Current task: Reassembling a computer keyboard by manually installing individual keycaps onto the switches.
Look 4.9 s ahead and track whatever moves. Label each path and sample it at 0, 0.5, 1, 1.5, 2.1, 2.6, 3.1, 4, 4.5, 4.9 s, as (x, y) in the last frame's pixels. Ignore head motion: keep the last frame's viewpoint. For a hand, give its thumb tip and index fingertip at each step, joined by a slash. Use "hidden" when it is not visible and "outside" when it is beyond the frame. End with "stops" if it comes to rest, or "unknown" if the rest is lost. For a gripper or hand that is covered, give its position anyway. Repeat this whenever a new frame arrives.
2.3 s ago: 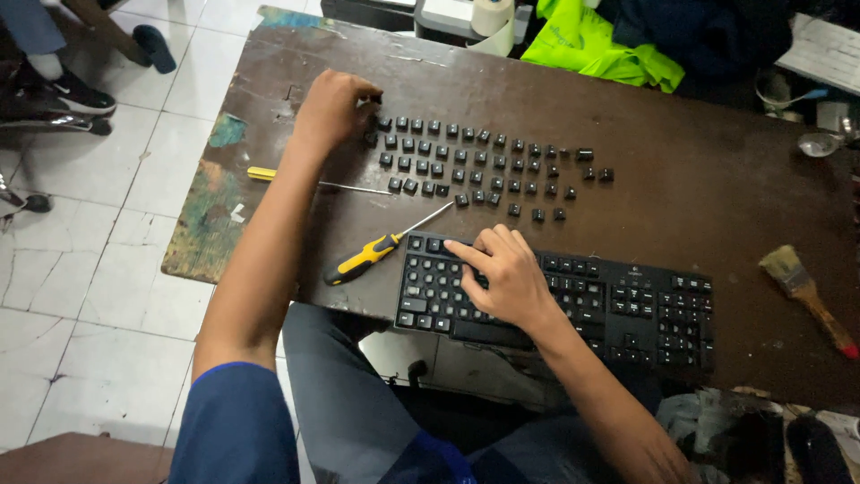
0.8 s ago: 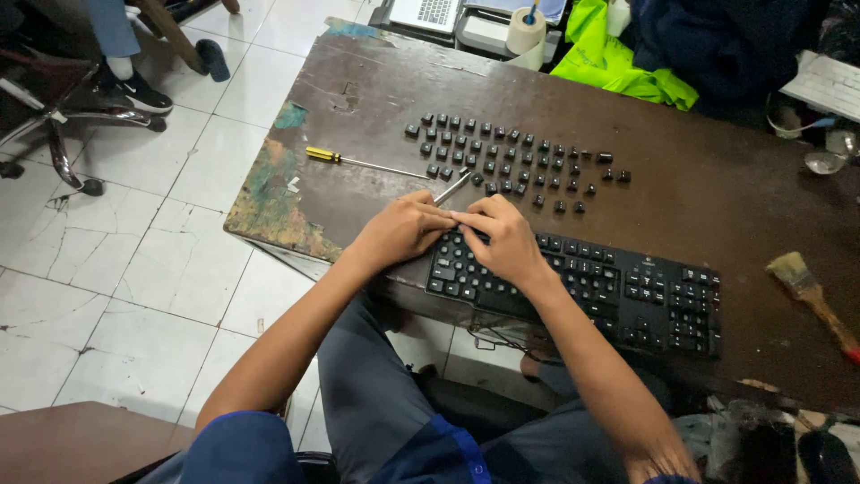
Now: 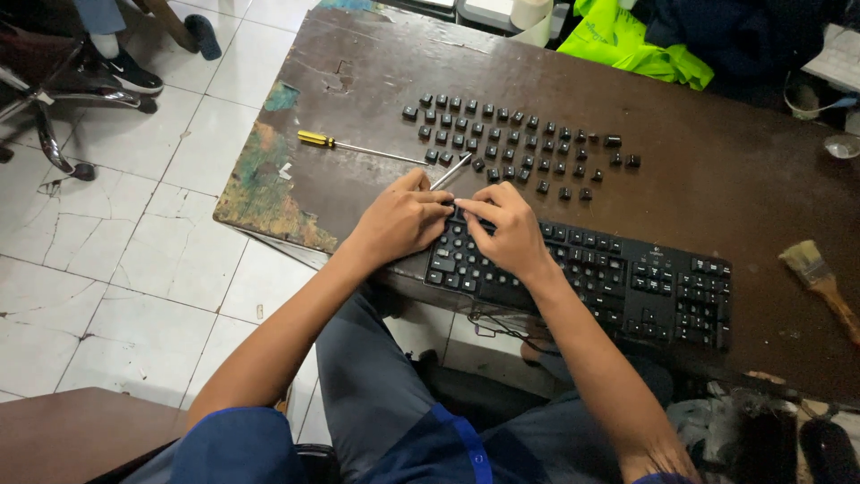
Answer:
yellow and black thick-handled screwdriver: (437, 184) (432, 165) (459, 172) (742, 221) (737, 224) (738, 230) (727, 228) stops
left hand: (443, 219)/(448, 218) (429, 197)/(434, 168) (477, 180)/(432, 119) (555, 260)/(549, 236) (543, 284)/(516, 221) (533, 269)/(512, 215) (523, 272)/(509, 220) (517, 271)/(510, 220) (523, 267)/(515, 217) (524, 265)/(517, 218)
right hand: (468, 208)/(460, 203) (474, 205)/(464, 201) (465, 223)/(461, 184) (725, 234)/(749, 232) (723, 229)/(738, 219) (721, 232)/(737, 218) (707, 230)/(731, 216) (642, 176)/(649, 151) stops

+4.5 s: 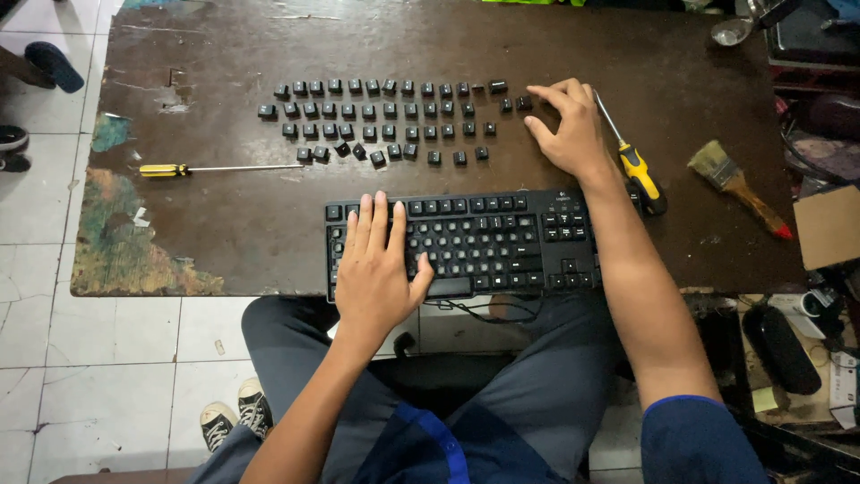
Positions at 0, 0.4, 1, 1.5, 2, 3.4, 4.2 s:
wide black keycap: (499, 86) (499, 86) (499, 86) (499, 86) (498, 85) (527, 217) (526, 219)
right hand: (529, 120)/(529, 88) (527, 117)/(529, 85) (525, 116)/(525, 86) (526, 115)/(523, 94) (498, 88)/(493, 56) (524, 218)/(519, 216) (530, 225)/(523, 222)

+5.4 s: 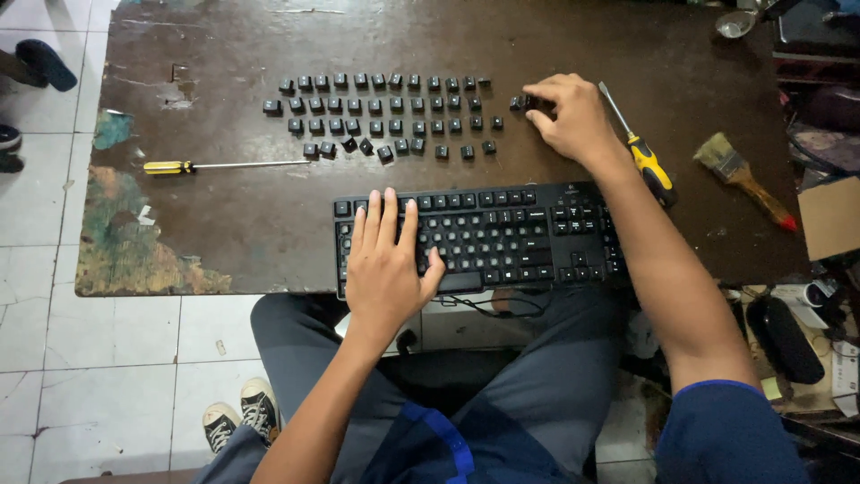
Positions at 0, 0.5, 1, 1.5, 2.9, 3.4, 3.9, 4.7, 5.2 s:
medium black keycap: (529, 101) (541, 230) (541, 230) (541, 231) hidden hidden hidden hidden hidden
left hand: (432, 249)/(412, 202) (434, 252)/(413, 206) (434, 252)/(415, 206) (434, 253)/(416, 207) (529, 265)/(531, 235) (532, 269)/(531, 237) (534, 268)/(537, 230) (529, 265)/(545, 212) (531, 262)/(534, 222)
right hand: (530, 112)/(524, 88) (548, 236)/(542, 234) (546, 235)/(539, 234) (547, 243)/(542, 240) (542, 243)/(540, 236) (547, 245)/(540, 224) (549, 245)/(543, 220) (533, 248)/(547, 229) (536, 250)/(547, 220)

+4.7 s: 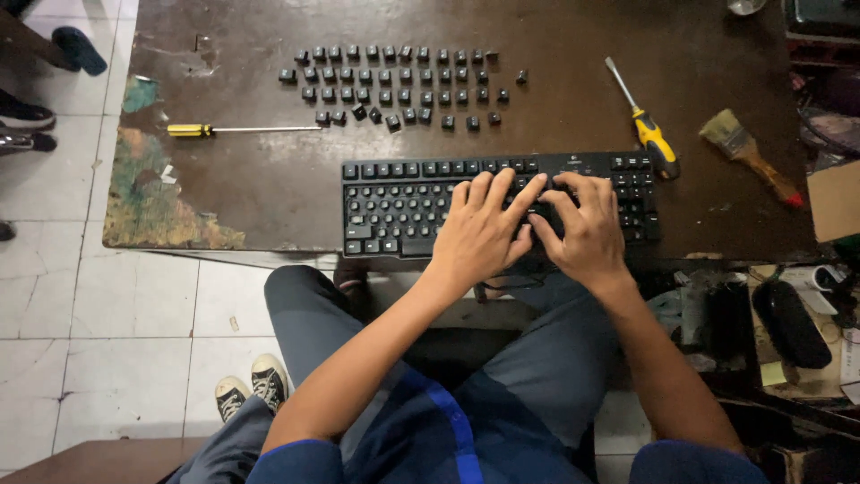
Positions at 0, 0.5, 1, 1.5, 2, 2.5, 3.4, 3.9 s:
black square keycap: (521, 77) (521, 77) (521, 77) (522, 74) (528, 193) (527, 199) (523, 195) hidden
left hand: (525, 232)/(541, 177) (528, 228)/(532, 189) (527, 227)/(530, 188) (514, 207)/(525, 176) (513, 201)/(517, 185) (516, 208)/(521, 197) (520, 205)/(516, 205) (505, 201)/(523, 162)
right hand: (531, 217)/(545, 199) (533, 218)/(545, 189) (544, 164)/(543, 158) (523, 79)/(517, 74) (536, 203)/(529, 192) (532, 209)/(529, 204) (531, 200)/(527, 196) (609, 184)/(595, 163)

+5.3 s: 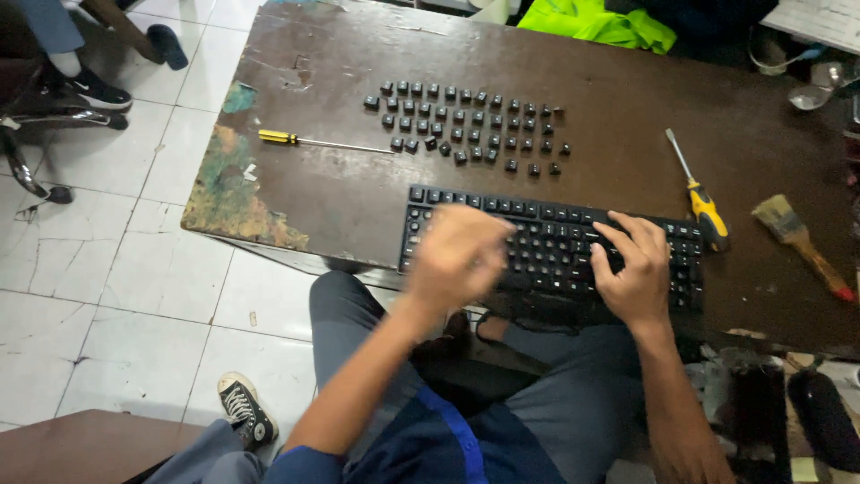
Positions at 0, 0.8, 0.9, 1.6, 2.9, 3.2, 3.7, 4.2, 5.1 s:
black square keycap: (396, 142) (399, 142) (399, 142) (441, 253) (438, 254) hidden hidden hidden hidden
black square keycap: (411, 145) (411, 145) (411, 145) (411, 145) (411, 145) (411, 145) (412, 144) (440, 219) (452, 257)
left hand: (497, 246)/(511, 231) (398, 156)/(407, 139) (395, 157)/(404, 142) (434, 260)/(440, 255) (433, 264)/(437, 262) (423, 256)/(428, 252) (406, 157)/(417, 146) (442, 223)/(443, 211) (446, 266)/(447, 263)

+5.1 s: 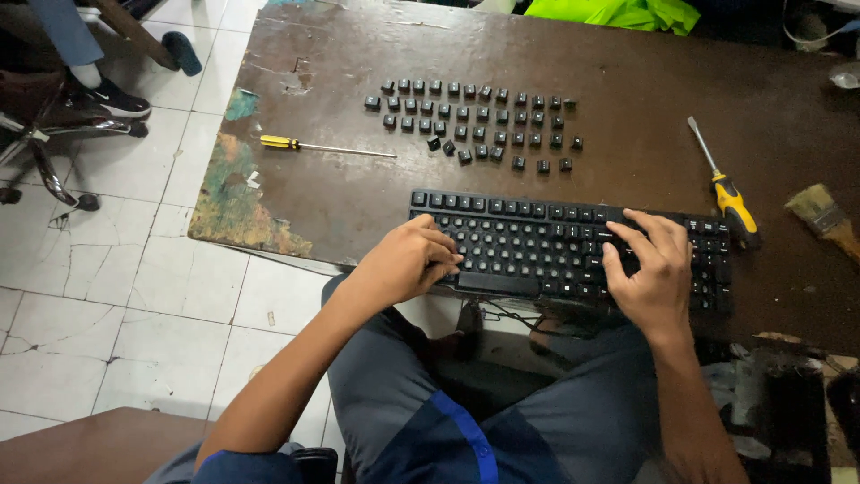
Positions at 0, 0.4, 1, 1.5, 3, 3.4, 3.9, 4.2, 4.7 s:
black square keycap: (434, 142) (434, 142) (434, 142) (434, 146) (470, 260) (475, 261) (471, 261) (468, 263) hidden
left hand: (452, 272)/(453, 268) (451, 271)/(448, 271) (443, 286)/(461, 261) (423, 158)/(433, 145) (463, 273)/(471, 253) (468, 269)/(472, 256) (470, 265)/(470, 254) (467, 262)/(469, 252) (451, 213)/(461, 207)
right hand: (609, 245)/(609, 225) (609, 246)/(611, 226) (608, 246)/(609, 226) (609, 244)/(611, 226) (562, 260)/(552, 250) (490, 264)/(480, 263) (494, 265)/(479, 265) (498, 263)/(478, 268) (502, 267)/(477, 264)

